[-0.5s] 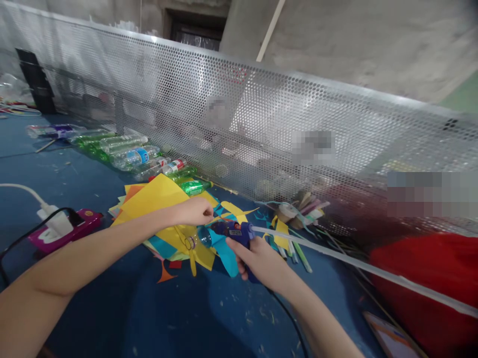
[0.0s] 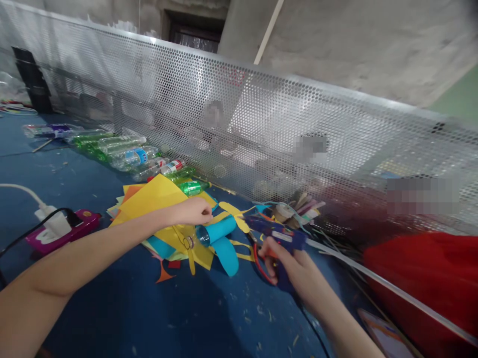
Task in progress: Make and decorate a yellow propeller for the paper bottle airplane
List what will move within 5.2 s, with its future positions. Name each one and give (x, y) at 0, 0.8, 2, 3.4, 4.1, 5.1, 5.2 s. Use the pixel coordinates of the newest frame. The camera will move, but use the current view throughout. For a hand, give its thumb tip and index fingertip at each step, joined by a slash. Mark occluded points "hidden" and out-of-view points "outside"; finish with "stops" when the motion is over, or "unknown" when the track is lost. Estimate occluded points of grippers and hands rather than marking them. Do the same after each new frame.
blue hot glue gun: (284, 240) (339, 264) (319, 293) (329, 287) stops
blue and yellow paper bottle airplane: (219, 231) (219, 231) (219, 231) (230, 231) (226, 233) stops
narrow yellow paper strip: (226, 215) (231, 215) (230, 216) (231, 227) (227, 229) stops
left hand: (210, 218)/(202, 222) (213, 222)/(214, 226) (209, 222)/(212, 223) (217, 242)/(219, 246) (219, 240)/(219, 239) stops
right hand: (266, 235)/(263, 254) (347, 247)/(326, 252) (314, 281)/(323, 297) (242, 227)/(235, 220) (238, 225)/(233, 219) stops

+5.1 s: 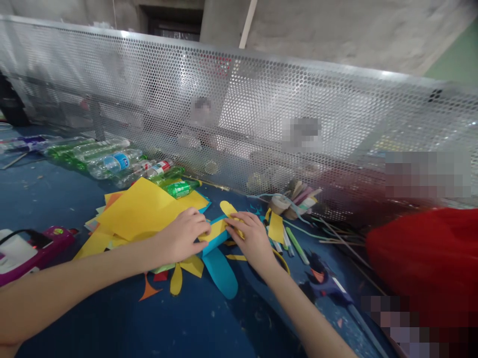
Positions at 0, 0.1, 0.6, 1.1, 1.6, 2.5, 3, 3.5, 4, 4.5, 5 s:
narrow yellow paper strip: (216, 230) (216, 230) (215, 232) (213, 231) (211, 221) (222, 224) (212, 219) stops
scissors with red and yellow handles: (280, 261) (280, 261) (280, 261) (280, 261) (280, 261) (268, 259) (267, 244) (261, 236) (262, 242) stops
left hand: (209, 241)/(206, 240) (208, 243)/(207, 241) (211, 242)/(208, 247) (209, 253)/(201, 217) (190, 241)/(194, 219) (205, 226)/(215, 220) (219, 283)/(230, 272) (222, 282)/(227, 273) (225, 284)/(225, 278) stops
right hand: (229, 224)/(224, 220) (226, 226)/(222, 217) (224, 231)/(223, 220) (263, 206)/(256, 198) (260, 209)/(245, 213) (271, 260)/(278, 264) (265, 246)/(269, 253) (257, 239)/(264, 246) (297, 243)/(295, 243) (295, 247)/(293, 253) (293, 247)/(304, 253)

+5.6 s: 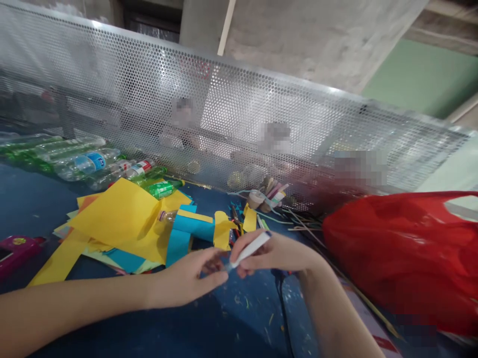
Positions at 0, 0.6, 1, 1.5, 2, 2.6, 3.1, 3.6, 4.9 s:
blue and yellow paper bottle airplane: (195, 225) (195, 225) (195, 225) (195, 225) (195, 225) (195, 225) (195, 225) (195, 226) (212, 232)
narrow yellow paper strip: (195, 216) (195, 216) (195, 216) (195, 216) (195, 216) (195, 216) (195, 216) (194, 217) (211, 231)
white marker with blue end: (249, 250) (228, 262) (230, 268) (228, 269) (218, 270) (222, 270) (226, 268) (247, 255) (231, 265)
left hand: (227, 275)/(233, 261) (216, 269)/(216, 281) (219, 274)/(220, 284) (224, 271)/(216, 291) (222, 268)/(216, 291) (219, 267)/(211, 288) (219, 257)/(216, 287) (178, 215)/(180, 210) (198, 277)/(189, 261)
right hand: (241, 266)/(233, 262) (212, 251)/(221, 263) (214, 254)/(223, 267) (214, 256)/(224, 270) (209, 257)/(219, 265) (209, 259)/(221, 266) (216, 255)/(228, 265) (247, 234)/(250, 253) (217, 252)/(218, 257)

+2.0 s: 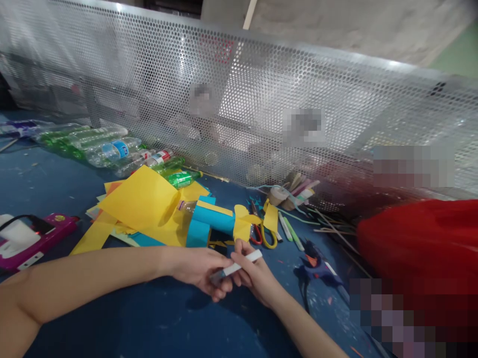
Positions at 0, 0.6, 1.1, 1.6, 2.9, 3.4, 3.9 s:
blue and yellow paper bottle airplane: (214, 218) (214, 218) (214, 218) (215, 217) (234, 226) stops
narrow yellow paper strip: (214, 208) (214, 208) (214, 208) (215, 208) (234, 224) (234, 228) (234, 228)
white marker with blue end: (239, 265) (244, 265) (249, 264) (272, 253) (253, 260) (256, 259) (251, 257)
left hand: (244, 263)/(237, 285) (242, 262)/(232, 281) (242, 252)/(237, 281) (199, 205)/(201, 200) (217, 268)/(208, 251) (213, 264)/(208, 267) (223, 289)/(219, 274)
right hand: (231, 250)/(239, 260) (231, 252)/(241, 261) (238, 249)/(250, 261) (274, 231)/(276, 252) (239, 246)/(239, 251) (242, 243)/(240, 249) (239, 241)/(239, 254)

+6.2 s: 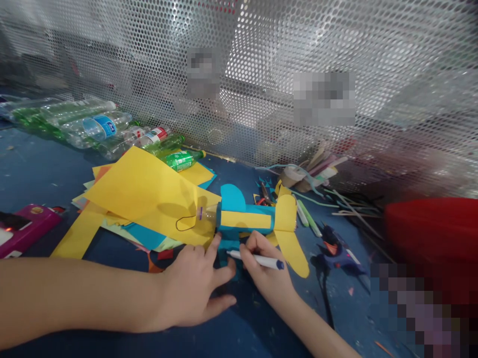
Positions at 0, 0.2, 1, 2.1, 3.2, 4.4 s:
white marker with blue end: (256, 259) (256, 259) (255, 247) (260, 253) (258, 251) (260, 248)
right hand: (242, 243)/(255, 260) (241, 243)/(254, 260) (241, 233)/(253, 246) (246, 241)/(259, 254) (239, 236)/(249, 245) (244, 235)/(255, 246)

